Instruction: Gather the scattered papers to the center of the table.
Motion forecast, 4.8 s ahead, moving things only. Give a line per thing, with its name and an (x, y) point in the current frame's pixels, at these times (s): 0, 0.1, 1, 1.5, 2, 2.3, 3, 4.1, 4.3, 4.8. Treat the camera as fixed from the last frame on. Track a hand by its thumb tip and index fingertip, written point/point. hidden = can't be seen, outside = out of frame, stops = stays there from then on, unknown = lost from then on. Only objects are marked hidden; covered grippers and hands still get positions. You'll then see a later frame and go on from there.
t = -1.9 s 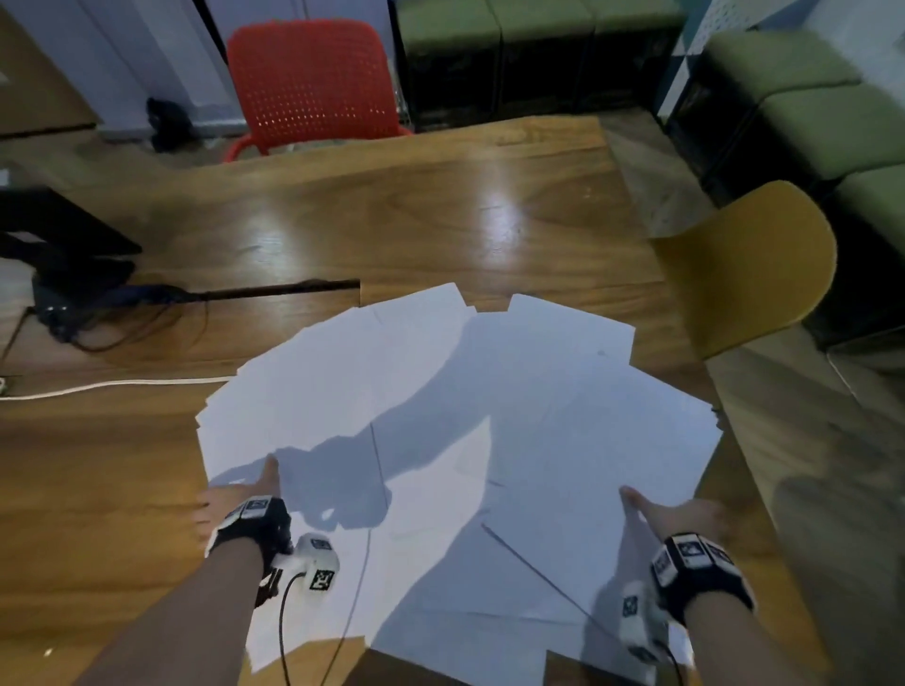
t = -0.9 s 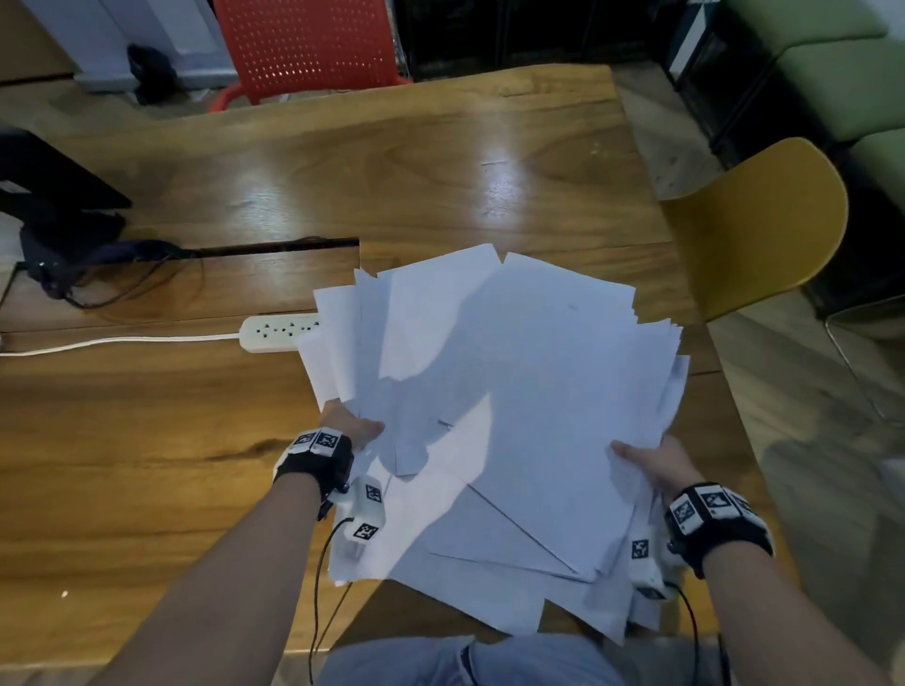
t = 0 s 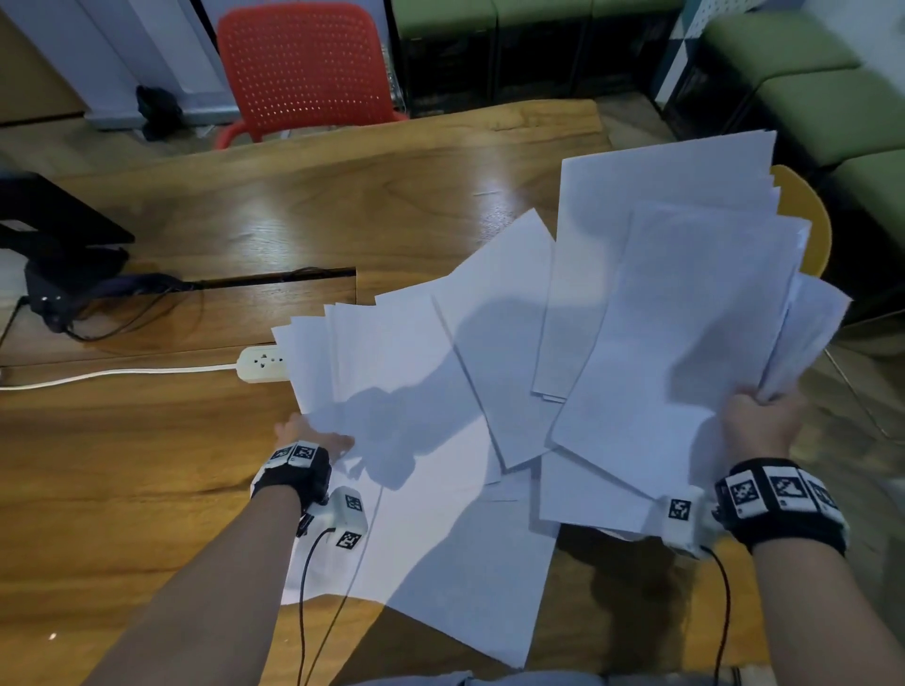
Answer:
stack of white papers: (544, 389) (539, 394) (494, 444) (511, 441) (500, 445) (487, 448) (488, 440) (474, 443) (479, 442) (483, 460)
left hand: (352, 443)/(326, 431) (351, 441)/(337, 431) (361, 399)/(335, 403) (362, 413)/(355, 394) (403, 421)/(380, 397) (404, 418)/(374, 400) (444, 395)/(380, 389) (386, 399)/(372, 398) (424, 401)/(401, 401) (435, 439)/(396, 420)
right hand: (744, 404)/(744, 376) (721, 401)/(719, 380) (599, 428)/(604, 431) (635, 425)/(669, 417) (611, 438)/(627, 431) (578, 430)/(620, 425) (556, 433)/(601, 423) (594, 389)/(585, 415) (549, 410)/(589, 410) (535, 452)/(542, 451)

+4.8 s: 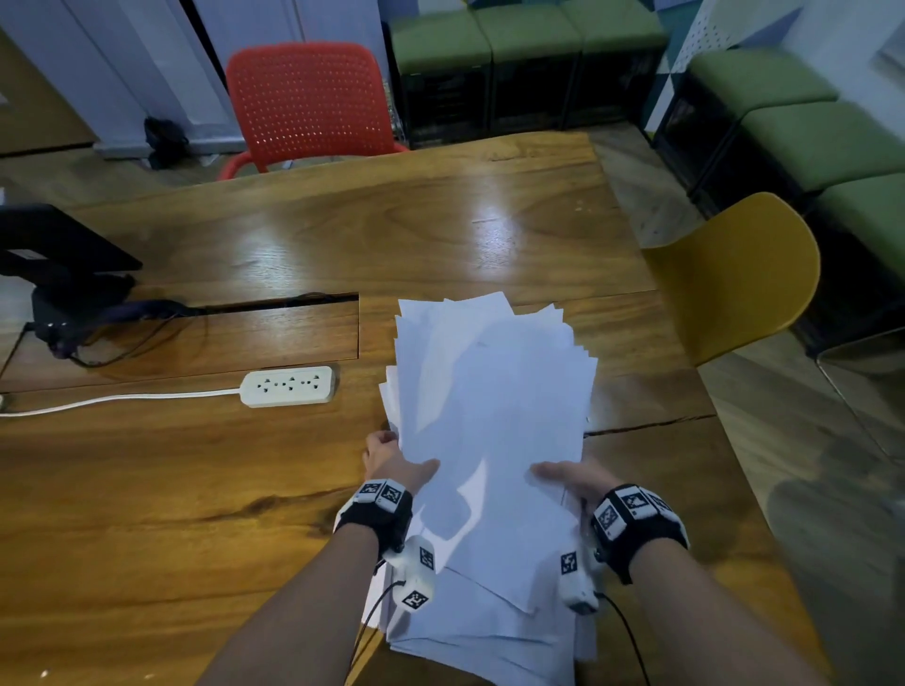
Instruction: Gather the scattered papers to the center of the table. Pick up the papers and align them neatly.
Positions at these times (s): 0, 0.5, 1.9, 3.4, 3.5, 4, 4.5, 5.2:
stack of white papers: (486, 484) (486, 489) (471, 491) (504, 335) (499, 313) (489, 250) (468, 213) (473, 309)
left hand: (438, 463)/(399, 444) (410, 474)/(412, 465) (409, 455)/(386, 457) (400, 386)/(390, 385) (397, 379)/(380, 376) (409, 349)/(393, 338) (420, 334)/(388, 302) (412, 319)/(383, 282)
right hand: (538, 476)/(545, 475) (544, 477)/(558, 478) (564, 471)/(581, 467) (560, 398)/(567, 383) (563, 392)/(572, 376) (579, 348)/(600, 301) (574, 313)/(583, 295) (550, 355)/(559, 320)

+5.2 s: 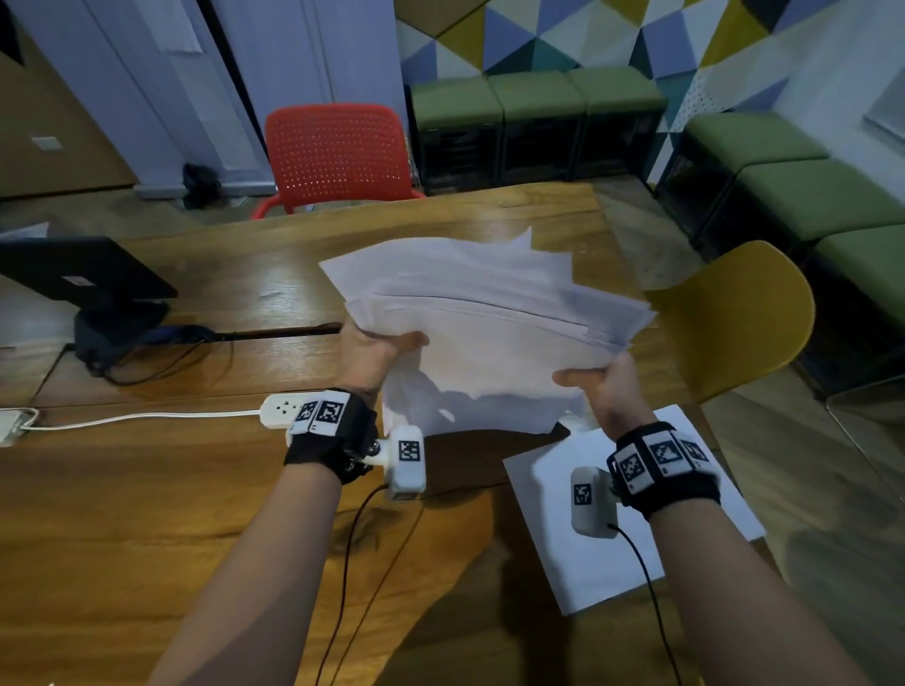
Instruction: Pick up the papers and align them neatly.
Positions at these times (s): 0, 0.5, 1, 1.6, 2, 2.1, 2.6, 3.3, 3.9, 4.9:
stack of white papers: (484, 337) (481, 355) (483, 331) (438, 462) (426, 500) (428, 498) (432, 551) (459, 536) (516, 357) (516, 365)
single white paper sheet: (629, 502) (629, 502) (633, 503) (633, 502) (613, 458) (595, 413) (529, 462) hidden hidden hidden
left hand: (428, 344)/(403, 311) (423, 358)/(420, 334) (437, 364)/(428, 349) (402, 417)/(397, 412) (369, 470)/(349, 459) (368, 472)/(345, 456) (404, 489)/(391, 475) (420, 500)/(407, 486) (456, 380)/(436, 352) (466, 315)/(399, 308)
right hand: (554, 382)/(563, 350) (545, 379)/(554, 345) (624, 523)/(719, 556) (618, 536)/(659, 548) (627, 457)/(627, 462) (614, 408)/(614, 411) (572, 445)/(582, 426) (518, 528)/(535, 493) (589, 381)/(588, 371) (553, 404)/(567, 372)

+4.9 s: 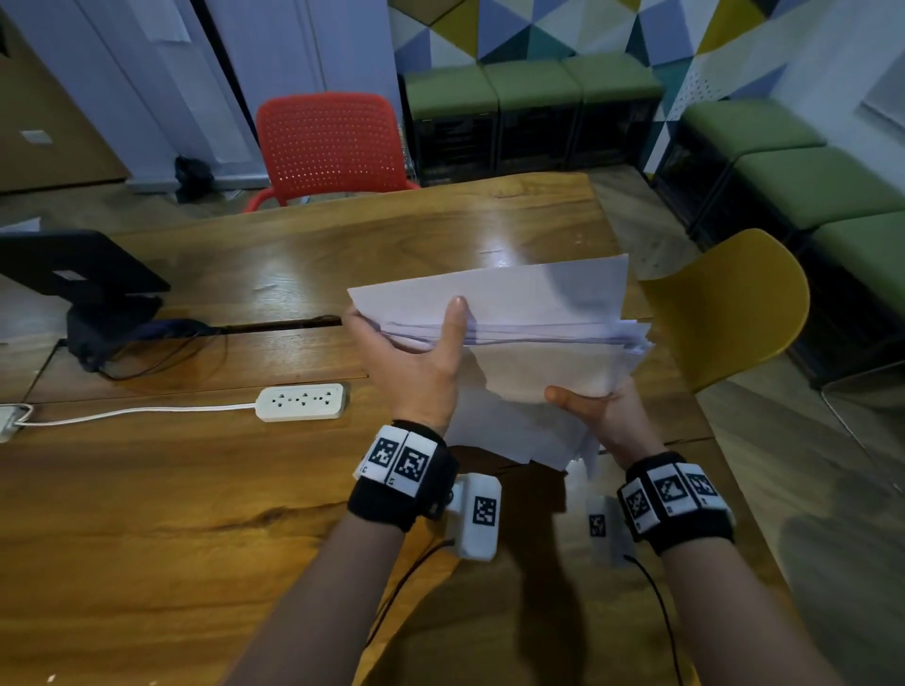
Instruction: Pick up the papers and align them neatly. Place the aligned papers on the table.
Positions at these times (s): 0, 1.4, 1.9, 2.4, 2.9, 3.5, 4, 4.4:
stack of white papers: (509, 354) (504, 366) (511, 365) (516, 363) (510, 362) (501, 356) (509, 363) (507, 325)
left hand: (457, 303)/(391, 298) (441, 385)/(424, 361) (444, 361)/(426, 335) (450, 354)/(432, 330) (450, 344)/(436, 328) (456, 339)/(433, 310) (436, 346)/(437, 332) (440, 334)/(428, 317)
right hand: (547, 393)/(560, 361) (558, 363)/(565, 343) (588, 396)/(581, 400) (598, 409)/(583, 408) (562, 361)/(568, 332) (580, 323)/(582, 268) (585, 358)/(596, 316) (563, 351)/(569, 315)

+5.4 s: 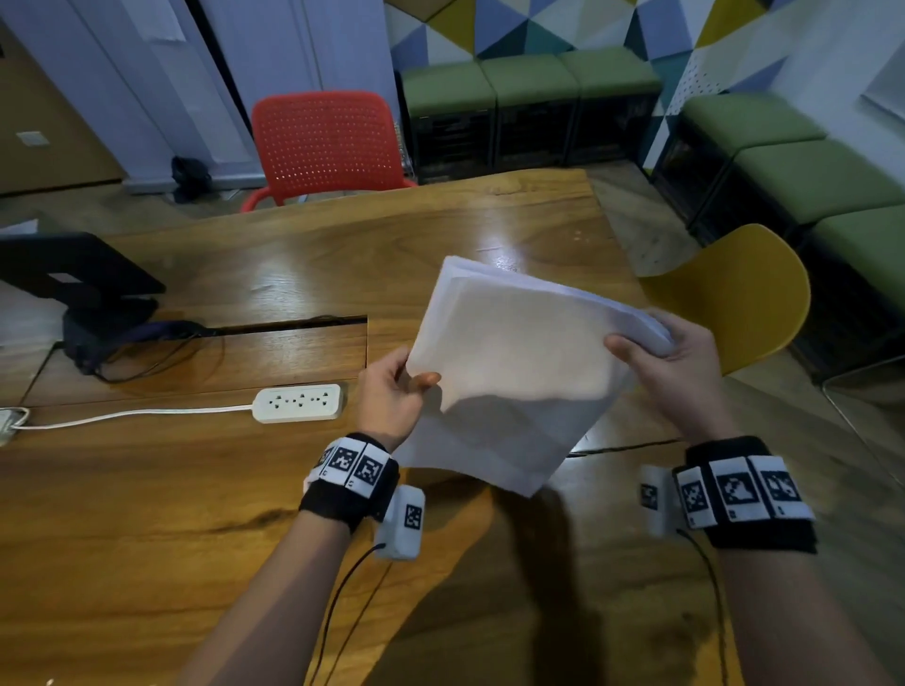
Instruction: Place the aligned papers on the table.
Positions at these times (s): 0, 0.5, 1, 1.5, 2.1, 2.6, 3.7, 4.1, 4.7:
stack of white papers: (520, 371) (533, 378) (518, 392) (513, 382) (503, 377) (499, 395) (528, 346) (527, 385) (522, 383)
left hand: (434, 372)/(436, 353) (419, 383)/(422, 367) (431, 405)/(413, 376) (415, 333)/(389, 347) (414, 375)/(395, 365) (395, 345)/(361, 357) (446, 345)/(430, 330) (452, 341)/(447, 327) (450, 327)/(450, 304)
right hand: (608, 336)/(613, 318) (620, 356)/(628, 368) (582, 416)/(594, 394) (593, 382)/(599, 374) (596, 390)/(598, 374) (593, 400)/(580, 355) (588, 353)/(584, 359) (580, 376)/(584, 354) (596, 338)/(582, 333)

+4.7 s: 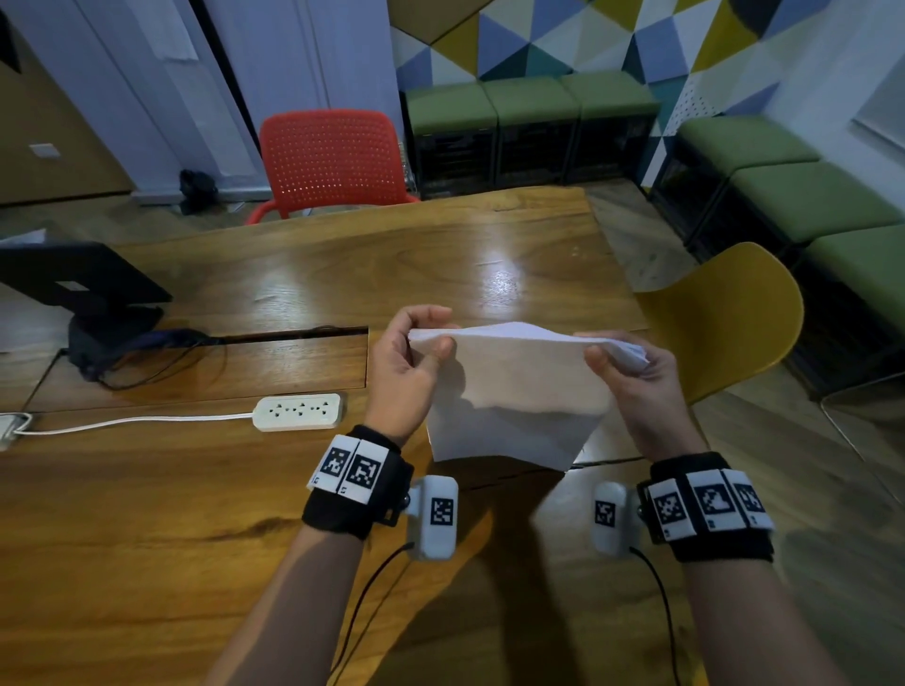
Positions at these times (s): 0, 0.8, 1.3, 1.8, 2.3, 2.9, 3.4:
stack of white papers: (518, 393) (508, 396) (508, 388) (504, 385) (496, 391) (501, 386) (502, 379)
left hand: (448, 338)/(449, 315) (462, 390)/(450, 357) (460, 391)/(450, 362) (453, 400)/(445, 384) (447, 418)/(438, 406) (438, 358)/(440, 351) (436, 389)/(436, 389)
right hand: (589, 349)/(577, 345) (566, 374)/(562, 362) (544, 392)/(557, 359) (543, 401)/(552, 389) (525, 426)/(531, 411) (543, 395)/(551, 382) (540, 424)/(541, 415)

